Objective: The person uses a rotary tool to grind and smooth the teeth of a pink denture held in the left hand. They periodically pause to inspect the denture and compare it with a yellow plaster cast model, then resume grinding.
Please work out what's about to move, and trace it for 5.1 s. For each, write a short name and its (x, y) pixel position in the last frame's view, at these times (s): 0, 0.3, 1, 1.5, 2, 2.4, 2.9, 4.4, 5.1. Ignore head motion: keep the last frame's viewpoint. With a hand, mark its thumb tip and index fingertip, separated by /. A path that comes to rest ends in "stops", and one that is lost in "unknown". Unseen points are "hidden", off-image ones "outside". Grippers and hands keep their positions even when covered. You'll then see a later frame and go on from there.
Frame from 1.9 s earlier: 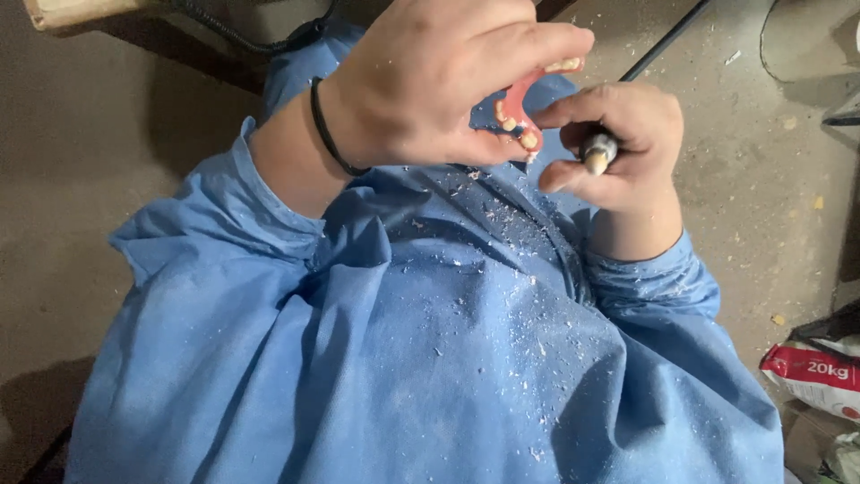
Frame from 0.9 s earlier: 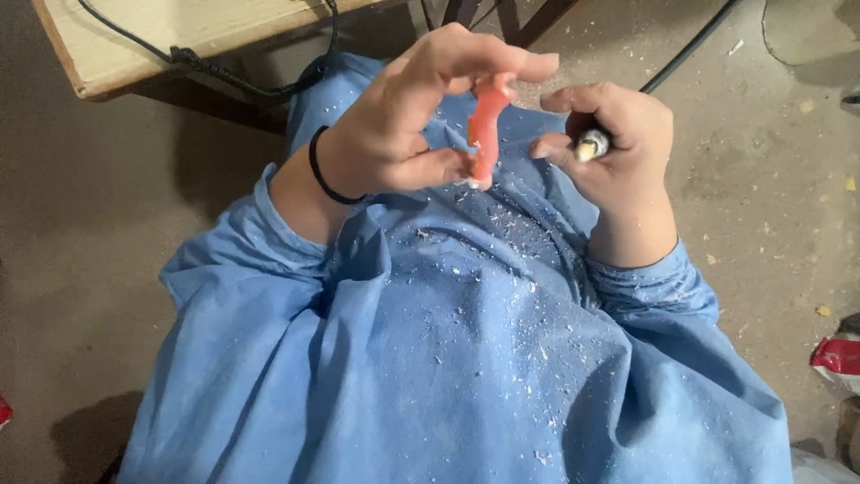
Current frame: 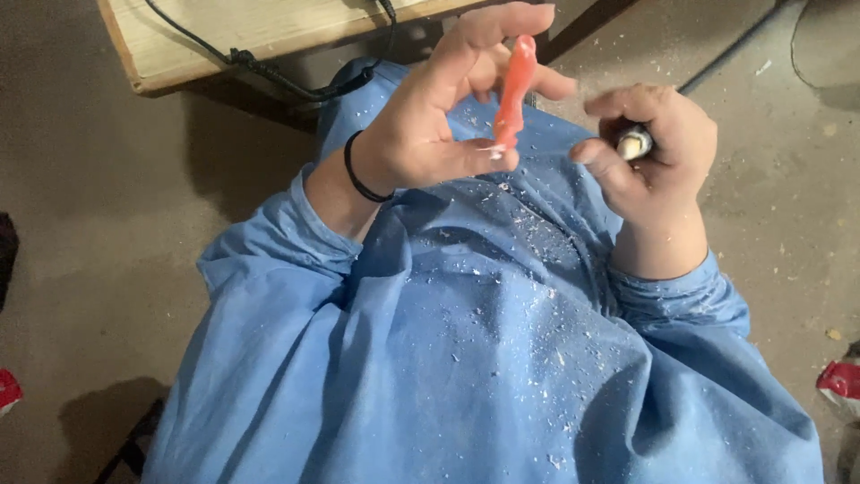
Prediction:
pink partial denture: (513, 94) (502, 91) (490, 102) (512, 109) (516, 123) (516, 125) (512, 125) (392, 65) (475, 42)
rotary handpiece with beige bit: (634, 141) (596, 156) (589, 142) (586, 114) (566, 124) (566, 125) (560, 106) hidden hidden
yellow plaster dental cast: hidden hidden hidden hidden hidden hidden hidden outside (504, 55)
left hand: (521, 161)/(541, 24) (516, 135)/(527, 27) (518, 128)/(508, 49) (527, 120)/(495, 120) (512, 119)/(495, 126) (513, 118)/(493, 128) (524, 120)/(497, 123) (373, 72)/(408, 56) (467, 62)/(472, 33)
right hand: (572, 156)/(596, 111) (522, 152)/(534, 110) (523, 123)/(524, 116) (539, 145)/(569, 107) (516, 156)/(554, 124) (517, 157)/(551, 125) (515, 130)/(552, 104) (456, 29)/outside (460, 107)/outside

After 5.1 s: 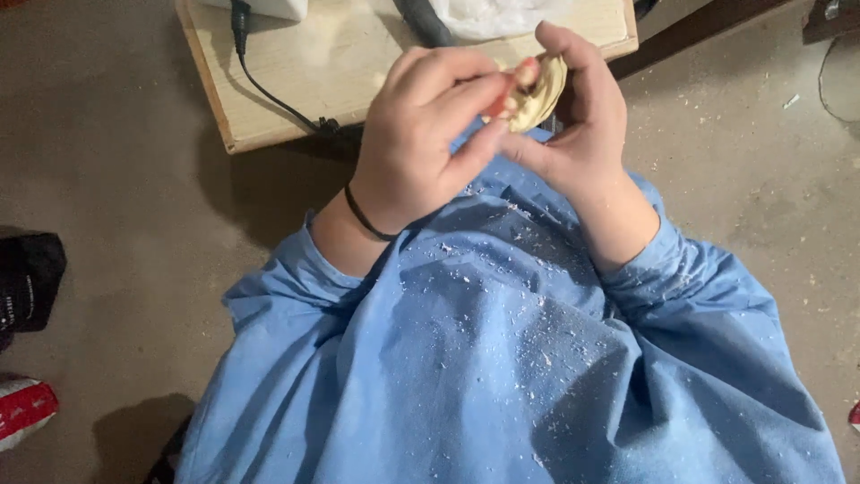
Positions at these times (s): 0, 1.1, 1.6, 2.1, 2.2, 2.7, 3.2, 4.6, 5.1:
pink partial denture: (511, 91) (562, 184) (570, 209) (575, 204) (572, 202) (592, 195) (595, 177) (576, 192) (522, 155)
yellow plaster dental cast: (535, 97) (564, 198) (571, 223) (571, 222) (563, 220) (591, 185) (590, 161) (589, 175) (529, 146)
left hand: (502, 109)/(507, 83) (561, 206)/(555, 175) (575, 235)/(565, 196) (577, 247)/(564, 198) (577, 237)/(561, 197) (577, 211)/(577, 200) (581, 184)/(584, 188) (564, 195)/(576, 181) (521, 177)/(518, 158)
right hand: (492, 141)/(549, 32) (554, 236)/(578, 155) (563, 248)/(575, 191) (593, 223)/(590, 185) (594, 220)/(590, 180) (556, 231)/(616, 142) (563, 213)/(634, 84) (558, 227)/(604, 112) (519, 197)/(519, 93)

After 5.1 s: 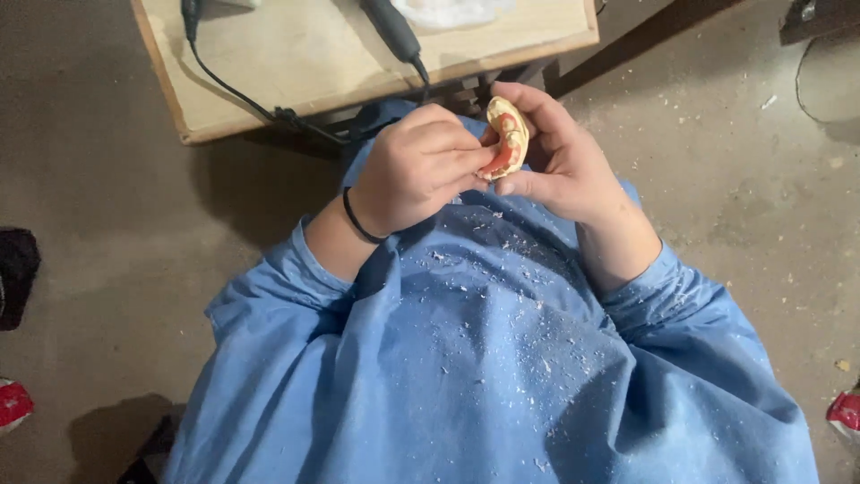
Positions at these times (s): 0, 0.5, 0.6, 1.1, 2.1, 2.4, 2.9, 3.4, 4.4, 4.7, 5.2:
pink partial denture: (501, 149) (447, 91) (433, 79) (368, 56) (356, 33) (356, 33) (348, 24) (455, 109) (491, 155) stops
black rotary handpiece with pink bit: (386, 21) (386, 21) (386, 21) (386, 21) (577, 63) (616, 86) (557, 107) (521, 129) (533, 150) stops
yellow plaster dental cast: (507, 140) (491, 69) (497, 36) outside outside outside outside outside hidden hidden hidden
left hand: (500, 171)/(497, 152) (459, 131)/(445, 101) (441, 112)/(431, 84) (366, 89)/(361, 70) unknown
right hand: (499, 192)/(500, 89) (491, 140)/(490, 24) (498, 103)/outside (543, 15)/outside (532, 93)/(563, 52) (598, 78)/(585, 88) (533, 106)/(528, 94) (503, 146)/(512, 146) (524, 164)/(506, 163) (523, 171)/(527, 165) (525, 170)/(535, 162)

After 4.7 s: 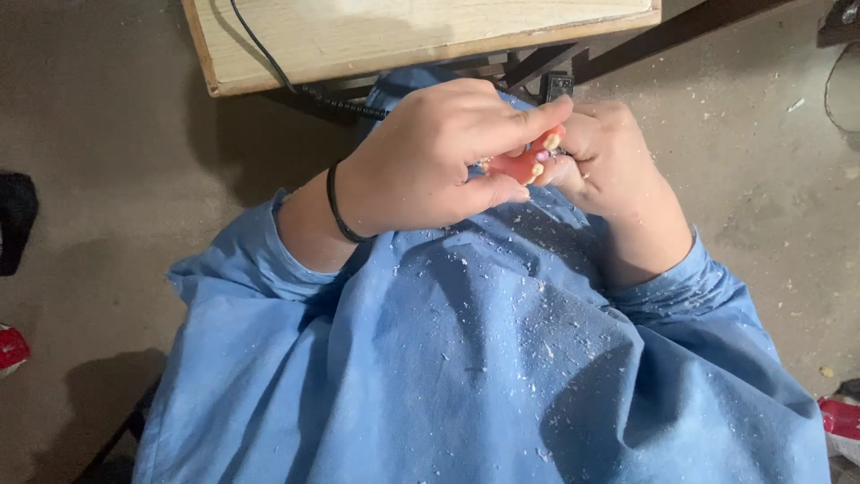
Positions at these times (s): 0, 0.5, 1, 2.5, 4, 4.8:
pink partial denture: (524, 160) (527, 159) (524, 155) (525, 110) (537, 137) (538, 134)
black rotary handpiece with pink bit: (556, 153) (559, 153) (557, 147) (582, 131) (558, 153) (561, 151)
left hand: (530, 185)/(564, 108) (532, 191)/(569, 117) (528, 172)/(566, 103) (546, 156)/(551, 65) (534, 191)/(541, 87) (537, 186)/(538, 89)
right hand: (548, 170)/(550, 162) (549, 170)/(557, 160) (543, 161)/(541, 159) (558, 136)/(546, 120) (534, 169)/(544, 151) (536, 169)/(564, 150)

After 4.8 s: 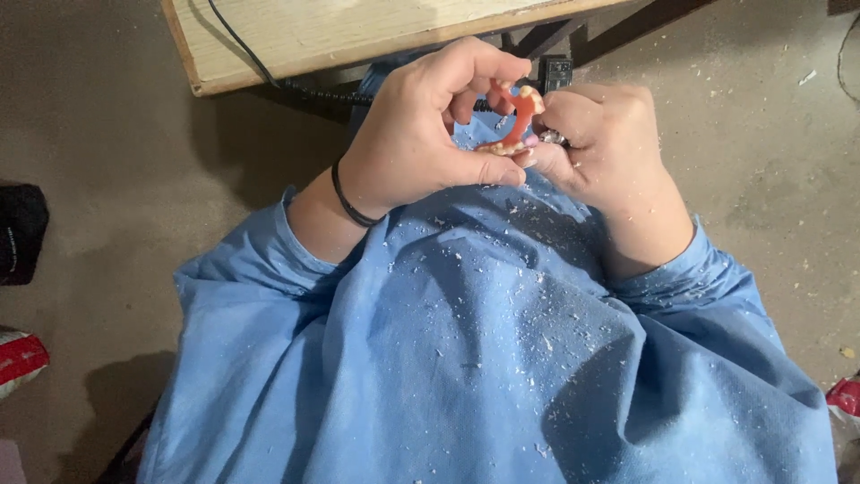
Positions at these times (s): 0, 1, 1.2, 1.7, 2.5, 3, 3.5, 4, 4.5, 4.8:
pink partial denture: (520, 122) (522, 128) (523, 130) (523, 125) (487, 77) (346, 2) (355, 12) (355, 12) (351, 8) (328, 2)
black rotary handpiece with pink bit: (551, 138) (550, 138) (552, 143) (553, 138) (577, 108) (530, 132) outside outside stops
left hand: (526, 177)/(521, 74) (532, 179)/(525, 75) (530, 182)/(525, 81) (531, 180)/(523, 77) (508, 132)/(465, 42) (352, 21)/outside outside (368, 23)/outside (362, 43)/(343, 32) (343, 26)/(327, 22)
right hand: (524, 159)/(555, 138) (527, 162)/(549, 135) (531, 163)/(560, 141) (530, 160)/(540, 133) (544, 101)/(559, 112) (503, 121)/(506, 116) (393, 13)/outside outside outside outside

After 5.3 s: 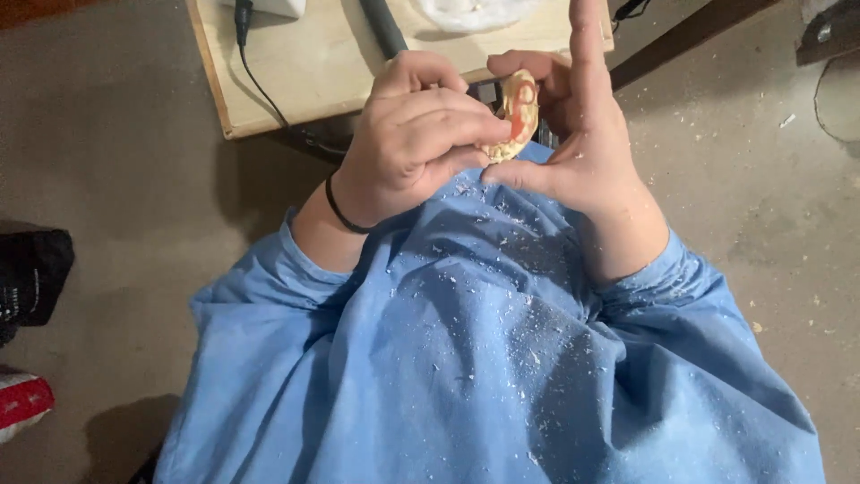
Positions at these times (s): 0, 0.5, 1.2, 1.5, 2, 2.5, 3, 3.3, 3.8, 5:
pink partial denture: (515, 124) (540, 147) (528, 159) (537, 188) (531, 182) (518, 179) (505, 179) (504, 183) (539, 197) (537, 199)
yellow plaster dental cast: (516, 121) (531, 132) (521, 164) (525, 189) (520, 186) (516, 186) (513, 185) (512, 188) (542, 162) (536, 199)
left hand: (500, 153)/(504, 123) (505, 169)/(519, 141) (520, 188)/(518, 142) (514, 214)/(518, 165) (525, 213)/(521, 162) (533, 211)/(517, 152) (540, 218)/(518, 151) (541, 219)/(515, 161) (523, 193)/(534, 179) (531, 230)/(522, 179)
right hand: (487, 183)/(586, 1) (501, 188)/(571, 22) (515, 230)/(539, 100) (525, 228)/(531, 157) (532, 220)/(532, 158) (524, 224)/(538, 150) (536, 214)/(539, 155) (534, 214)/(532, 162) (533, 206)/(543, 175) (530, 240)/(538, 177)

